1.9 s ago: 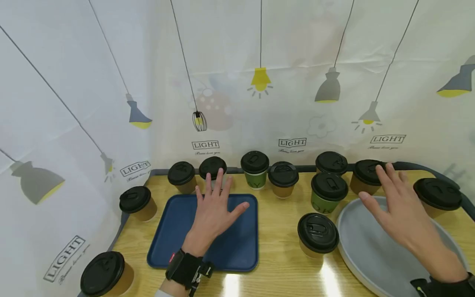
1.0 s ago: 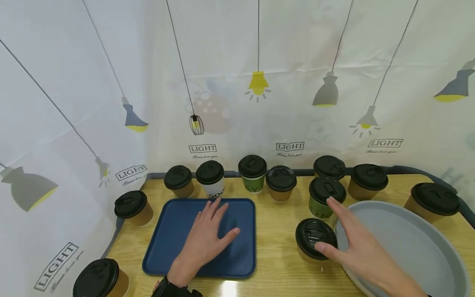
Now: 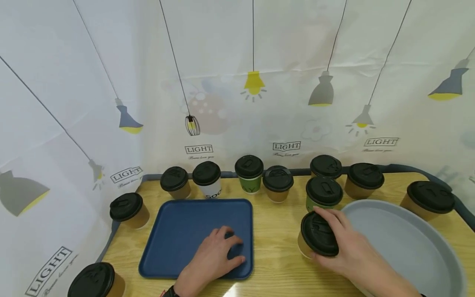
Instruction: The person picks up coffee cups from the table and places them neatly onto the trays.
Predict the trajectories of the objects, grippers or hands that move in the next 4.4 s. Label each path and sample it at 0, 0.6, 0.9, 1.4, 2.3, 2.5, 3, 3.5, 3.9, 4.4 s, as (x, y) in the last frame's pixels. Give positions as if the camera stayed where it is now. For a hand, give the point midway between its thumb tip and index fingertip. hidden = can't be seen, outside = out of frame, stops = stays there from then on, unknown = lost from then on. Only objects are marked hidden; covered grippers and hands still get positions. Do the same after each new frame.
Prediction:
brown paper coffee cup with black lid: (318, 237) (370, 218) (378, 216) (374, 215) (369, 215) stops
round gray tray: (397, 252) (397, 252) (397, 252) (397, 252) (397, 252) (397, 252) (395, 257) (386, 257) stops
left hand: (245, 248) (259, 232) (300, 248) (345, 280) (345, 278) (345, 277) (340, 277) (333, 277) (326, 269) (326, 272)
right hand: (307, 225) (354, 205) (361, 203) (356, 205) (381, 202) (418, 209) (423, 228) (415, 227) (409, 223) (432, 216)

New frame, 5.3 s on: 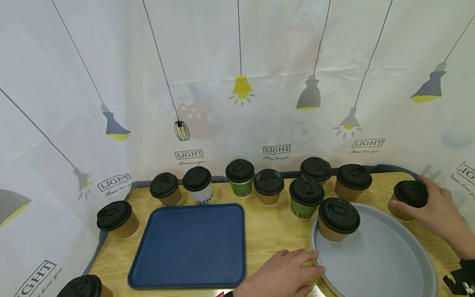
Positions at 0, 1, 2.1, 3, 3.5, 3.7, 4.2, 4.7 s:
large brown paper coffee cup with black lid: (407, 200) (410, 200) (431, 201) (383, 216) (377, 217) (375, 217) (374, 213) (372, 212)
right hand: (402, 185) (404, 187) (419, 185) (373, 206) (367, 208) (365, 207) (365, 204) (363, 204)

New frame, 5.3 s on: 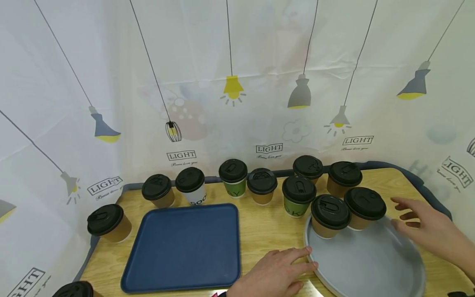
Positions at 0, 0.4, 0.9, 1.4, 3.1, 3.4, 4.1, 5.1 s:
left hand: (309, 270) (309, 270) (308, 270) (310, 272) (297, 236) (286, 208) (301, 184) (305, 188)
right hand: (382, 207) (400, 221) (394, 226) (392, 224) (403, 239) (400, 234) (408, 251) (405, 244)

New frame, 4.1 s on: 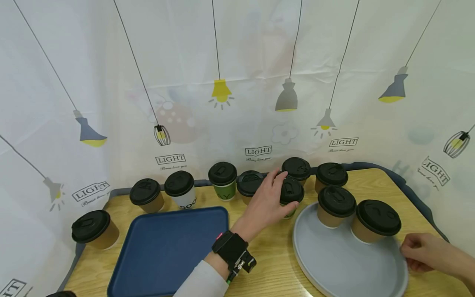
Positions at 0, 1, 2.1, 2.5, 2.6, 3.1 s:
green paper coffee cup with black lid: (291, 196) (293, 197) (312, 211) (319, 218) stops
left hand: (289, 185) (293, 189) (311, 205) (317, 212) (317, 213) (315, 215)
right hand: (392, 248) (389, 241) (387, 238) stops

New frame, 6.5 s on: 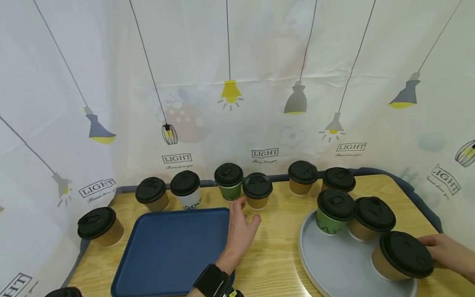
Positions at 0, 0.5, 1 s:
left hand: (252, 202) (249, 198) (251, 193)

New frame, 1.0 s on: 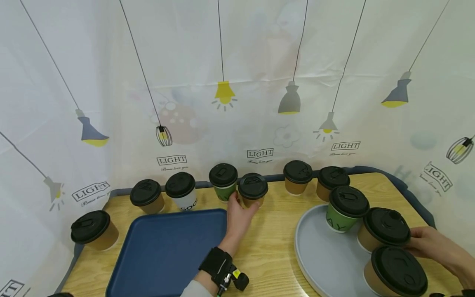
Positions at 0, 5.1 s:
small brown paper coffee cup with black lid: (252, 191) (387, 268)
left hand: (247, 193) (285, 220)
right hand: (387, 237) (392, 247)

